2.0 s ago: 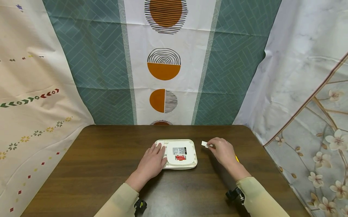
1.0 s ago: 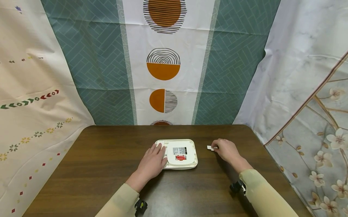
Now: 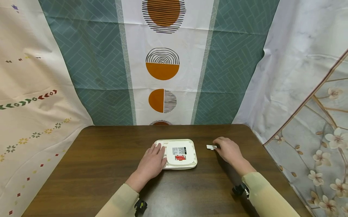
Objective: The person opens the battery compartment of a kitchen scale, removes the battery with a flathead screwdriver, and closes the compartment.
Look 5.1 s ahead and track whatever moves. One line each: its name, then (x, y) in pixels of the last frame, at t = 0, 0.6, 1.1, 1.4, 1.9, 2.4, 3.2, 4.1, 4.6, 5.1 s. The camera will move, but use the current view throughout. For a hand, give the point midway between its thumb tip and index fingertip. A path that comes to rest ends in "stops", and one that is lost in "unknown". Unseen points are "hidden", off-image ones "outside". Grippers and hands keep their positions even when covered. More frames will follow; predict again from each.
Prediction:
yellow-handled flathead screwdriver: (234, 154) (234, 154) (234, 154) (232, 152) (232, 153) (232, 152) (224, 144) (207, 142) (198, 147) (197, 149)
right hand: (214, 147) (223, 147) (229, 152) (230, 154) (233, 157) (236, 158) (228, 147) (213, 144) (204, 147) (202, 149)

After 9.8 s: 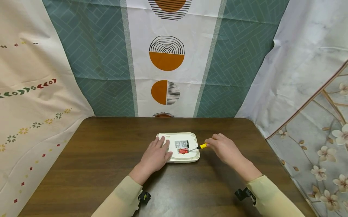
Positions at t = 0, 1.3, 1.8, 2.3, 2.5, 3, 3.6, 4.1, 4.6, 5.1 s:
yellow-handled flathead screwdriver: (202, 146) (207, 147) (211, 146) (215, 142) (218, 141) (224, 140) (233, 141) (235, 144) stops
right hand: (205, 145) (210, 148) (213, 149) (218, 146) (220, 144) (226, 143) (235, 146) (239, 148) stops

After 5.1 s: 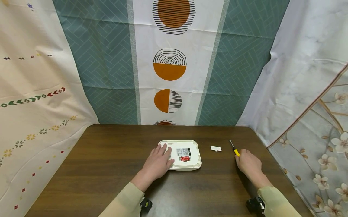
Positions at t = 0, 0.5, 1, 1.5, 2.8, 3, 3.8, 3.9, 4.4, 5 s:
right hand: (239, 157) (238, 157) (234, 149) (226, 147) (198, 150) (194, 151) (189, 156) (189, 156) stops

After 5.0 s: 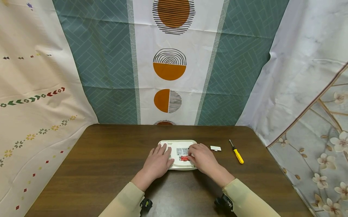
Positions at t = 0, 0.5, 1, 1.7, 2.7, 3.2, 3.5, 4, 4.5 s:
red battery: (185, 157) (185, 157) (186, 157) (187, 154) (195, 151) (202, 150) (205, 150) (213, 151) (219, 153)
right hand: (188, 158) (188, 158) (189, 159) (191, 157) (198, 156) (204, 156) (207, 156) (215, 156) (221, 158)

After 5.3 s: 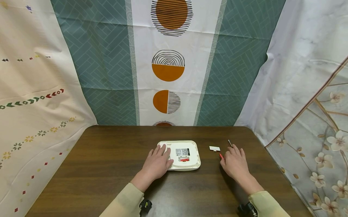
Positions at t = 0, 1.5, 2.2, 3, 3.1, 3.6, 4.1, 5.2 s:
right hand: (224, 161) (225, 161) (220, 152) (208, 149) (206, 149) (197, 151) (191, 156) (187, 161)

